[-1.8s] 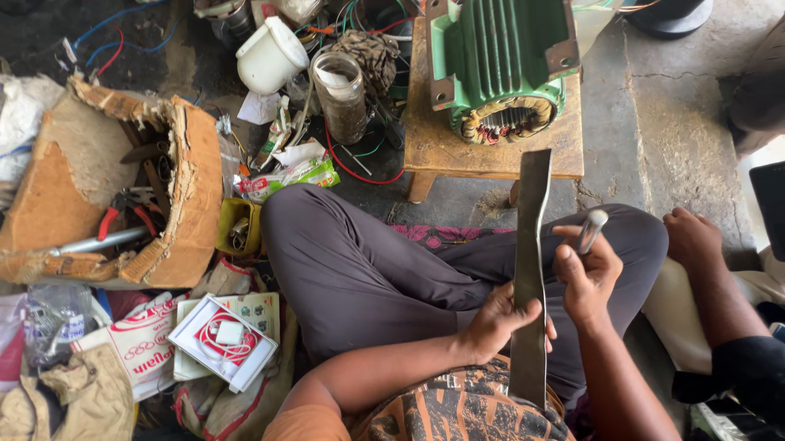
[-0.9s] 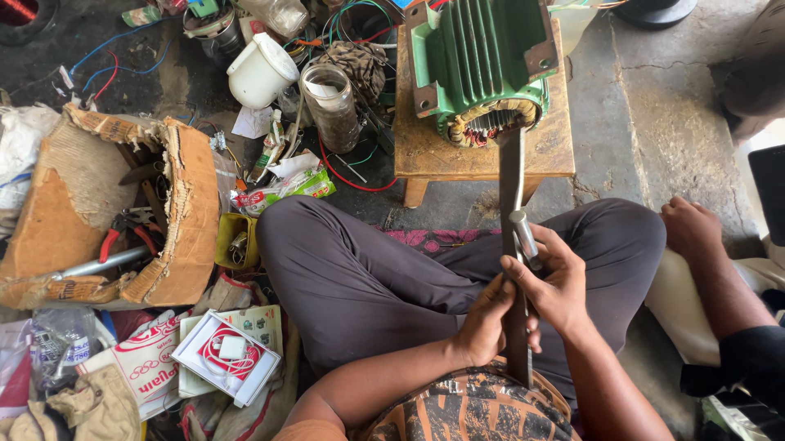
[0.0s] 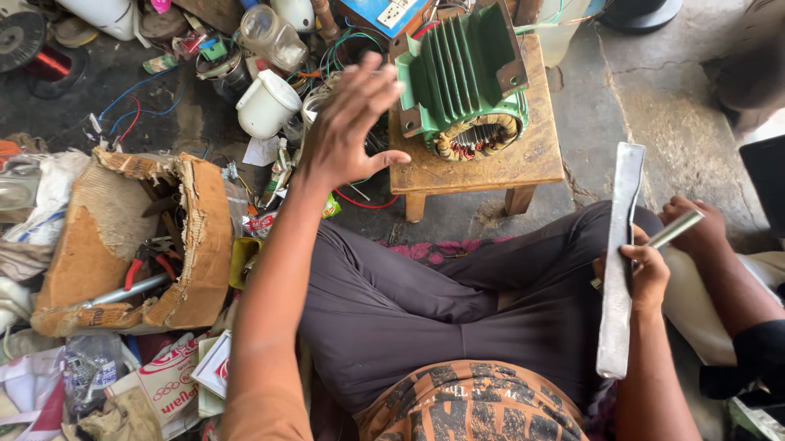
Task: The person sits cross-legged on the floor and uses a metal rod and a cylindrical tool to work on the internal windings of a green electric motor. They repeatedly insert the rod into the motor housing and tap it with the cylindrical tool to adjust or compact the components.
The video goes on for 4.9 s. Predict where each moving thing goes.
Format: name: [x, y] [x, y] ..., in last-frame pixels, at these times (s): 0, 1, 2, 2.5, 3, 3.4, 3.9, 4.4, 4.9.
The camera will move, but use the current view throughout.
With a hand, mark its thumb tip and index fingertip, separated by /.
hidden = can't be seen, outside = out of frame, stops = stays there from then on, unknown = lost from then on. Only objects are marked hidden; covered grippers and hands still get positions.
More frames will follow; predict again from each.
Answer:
green electric motor housing: [462, 83] [470, 114] [473, 102] [491, 96] [491, 91] [491, 88] [480, 90] stops
long flat metal bar: [619, 260] [594, 273] [588, 273] [587, 271] [584, 272] [582, 268] [586, 284] [489, 262] [491, 238]
short shiny steel cylinder: [656, 241] [636, 245] [632, 241] [630, 239] [626, 241] [623, 236] [616, 269] [487, 245] [499, 193]
left hand: [412, 156]/[395, 88] [490, 89]/[489, 59] [449, 95]/[460, 65] [480, 76]/[513, 48] [487, 139]/[459, 85] [461, 133]/[443, 81] [459, 189]/[428, 156] [484, 300]/[517, 315] [486, 255]/[502, 269]
right hand: [624, 251]/[616, 230] [601, 261]/[594, 237] [593, 261]/[602, 213] [591, 263]/[596, 216] [585, 262]/[591, 218] [582, 260]/[588, 218] [583, 295]/[587, 238] [486, 257]/[488, 200] [492, 214]/[504, 178]

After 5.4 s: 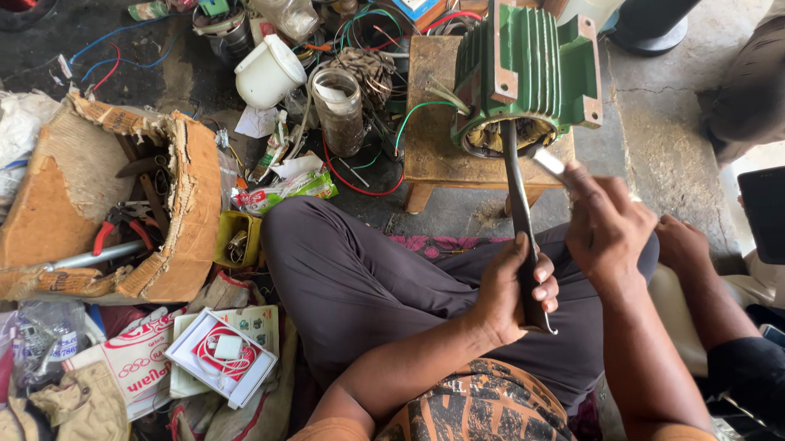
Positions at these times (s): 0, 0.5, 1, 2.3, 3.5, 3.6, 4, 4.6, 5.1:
long flat metal bar: [521, 227] [520, 234] [522, 234] [516, 226] [518, 249] [518, 245] [515, 227] [512, 223] [514, 214]
short shiny steel cylinder: [564, 173] [571, 155] [557, 158] [560, 151] [549, 245] [546, 248] [548, 239] [539, 174] [535, 161]
left hand: [517, 233]/[535, 253] [514, 250]/[533, 270] [522, 245]/[531, 265] [511, 236]/[524, 257] [519, 282]/[529, 300] [519, 279]/[526, 296] [514, 253]/[523, 273] [507, 240]/[519, 262] [510, 221]/[519, 242]
right hand: [580, 189]/[571, 165] [591, 173]/[581, 147] [580, 175]/[575, 159] [576, 172]/[565, 158] [559, 255]/[564, 236] [558, 257]/[563, 239] [561, 253]/[564, 237] [562, 189]/[552, 168] [561, 179]/[549, 157]

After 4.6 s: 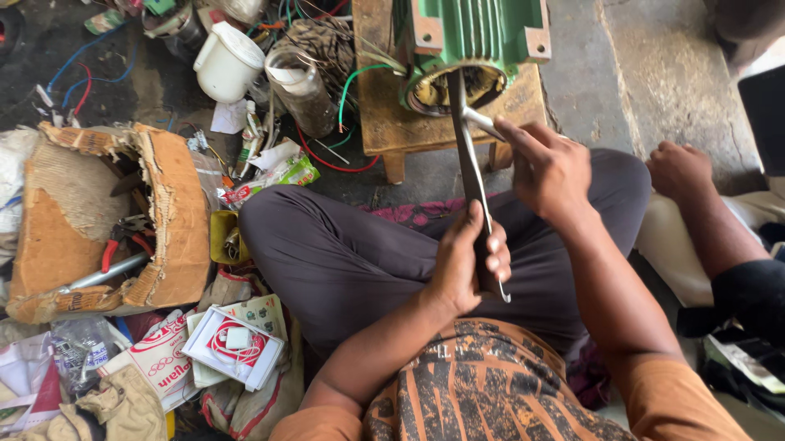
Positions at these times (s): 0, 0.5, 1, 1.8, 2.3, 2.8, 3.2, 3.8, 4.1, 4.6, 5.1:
long flat metal bar: [473, 186] [475, 176] [480, 194] [472, 196] [468, 198] [466, 192] [472, 204] [469, 198] [469, 208] [471, 205] [472, 194]
short shiny steel cylinder: [493, 129] [486, 115] [496, 110] [515, 122] [520, 124] [486, 110] [488, 103] [515, 104] [479, 119] [531, 101] [540, 107]
left hand: [470, 204]/[487, 225] [472, 185]/[484, 204] [479, 214]/[492, 232] [474, 215]/[488, 236] [467, 216]/[483, 237] [459, 204]/[477, 222] [469, 227]/[489, 248] [470, 217]/[489, 237] [464, 224]/[481, 239] [465, 225]/[482, 245] [468, 205]/[490, 228]
right hand: [521, 140]/[504, 120] [517, 130]/[499, 109] [525, 133]/[512, 121] [536, 142]/[531, 116] [541, 142]/[536, 117] [518, 128]/[501, 107] [521, 124]/[499, 105] [536, 118]/[526, 96] [510, 131]/[490, 109] [534, 118]/[525, 97] [554, 121]/[554, 105]

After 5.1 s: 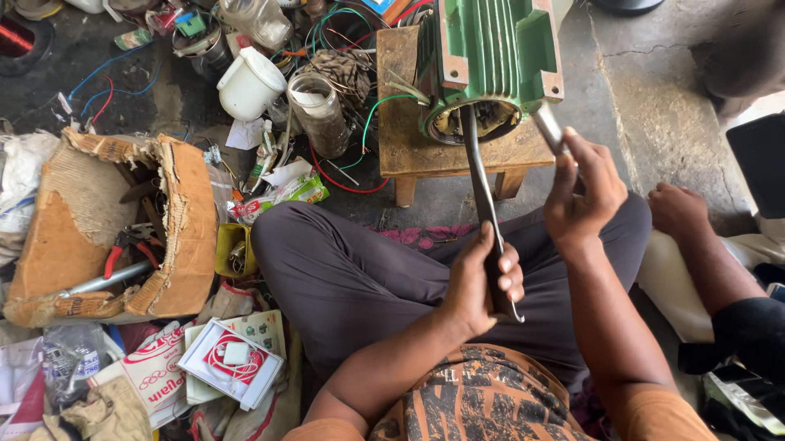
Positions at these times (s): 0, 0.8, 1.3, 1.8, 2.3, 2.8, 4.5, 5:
green electric motor housing: [485, 61] [485, 61] [485, 61] [485, 61] [485, 61] [485, 61] [472, 49] [467, 56]
long flat metal bar: [486, 214] [485, 237] [490, 235] [487, 222] [488, 226] [492, 241] [593, 265] [582, 266]
short shiny steel cylinder: [554, 137] [519, 183] [544, 214] [533, 216] [526, 216] [531, 222] [628, 220] [621, 217]
left hand: [482, 225]/[501, 248] [483, 263]/[498, 283] [491, 265]/[502, 281] [483, 236]/[500, 255] [486, 251]/[499, 270] [488, 296]/[489, 306] [544, 27]/outside [529, 8]/[501, 22]
right hand: [567, 150]/[568, 136] [535, 195]/[530, 173] [544, 229]/[574, 202] [540, 230]/[560, 204] [534, 229]/[552, 201] [525, 232]/[532, 218] [596, 221]/[597, 227] [582, 220]/[587, 204]

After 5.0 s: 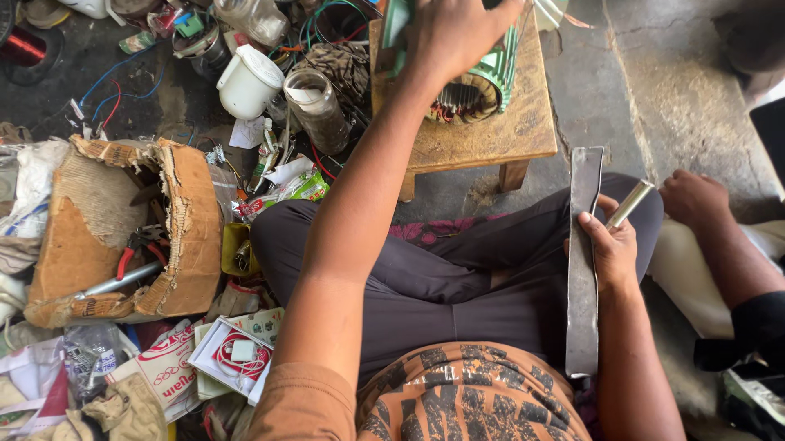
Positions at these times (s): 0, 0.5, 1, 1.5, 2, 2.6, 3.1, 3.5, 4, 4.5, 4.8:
long flat metal bar: [583, 261] [579, 263] [579, 263] [577, 262] [561, 260] [563, 256] [565, 258] [566, 259] [561, 257] [484, 215] [475, 210]
short shiny steel cylinder: [623, 209] [614, 208] [614, 207] [614, 208] [604, 211] [605, 207] [606, 209] [605, 209] [605, 216] [476, 155] [476, 137]
left hand: outside/[487, 11] outside [429, 19]/outside [393, 45]/[388, 7] [394, 54]/[397, 37] [413, 81]/[399, 50] [405, 92]/[385, 61] [422, 81]/[399, 49] [418, 79]/[388, 31] [482, 270]/[495, 259] [471, 239]/[482, 240]
right hand: [582, 214]/[588, 197] [574, 217]/[576, 199] [574, 217]/[577, 199] [572, 215]/[578, 195] [559, 218]/[589, 182] [561, 214]/[590, 179] [563, 218]/[592, 182] [562, 218]/[590, 182] [558, 217]/[587, 184] [466, 171]/[480, 123] [465, 153]/[478, 120]

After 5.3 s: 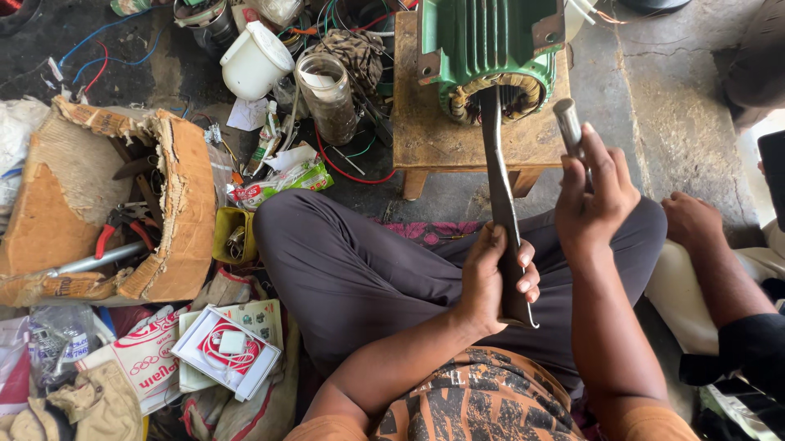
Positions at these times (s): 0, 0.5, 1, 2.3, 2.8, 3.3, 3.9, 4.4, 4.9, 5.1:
green electric motor housing: [491, 49] [491, 49] [491, 49] [491, 49] [491, 49] [491, 49] [491, 49] [491, 49] [522, 43] [532, 47]
long flat metal bar: [504, 208] [500, 208] [498, 206] [495, 206] [494, 213] [496, 215] [505, 230] [567, 255] [616, 279] [612, 281]
short shiny steel cylinder: [574, 137] [544, 128] [551, 124] [578, 126] [556, 127] [589, 137] [578, 188] [625, 219] [647, 235] [643, 236]
left hand: [495, 227]/[507, 240] [493, 224]/[506, 235] [486, 223]/[502, 235] [484, 218]/[496, 233] [482, 233]/[499, 246] [487, 234]/[504, 248] [505, 261]/[512, 266] [441, 177]/[424, 117] [493, 108]/[465, 94] [565, 81]/[518, 59]
right hand: [569, 153]/[578, 133] [549, 155]/[536, 135] [571, 144]/[565, 120] [584, 138]/[576, 119] [574, 147]/[571, 127] [597, 157]/[606, 138] [559, 207]/[555, 180] [582, 231]/[601, 233] [618, 236]/[629, 239] [614, 234]/[627, 239]

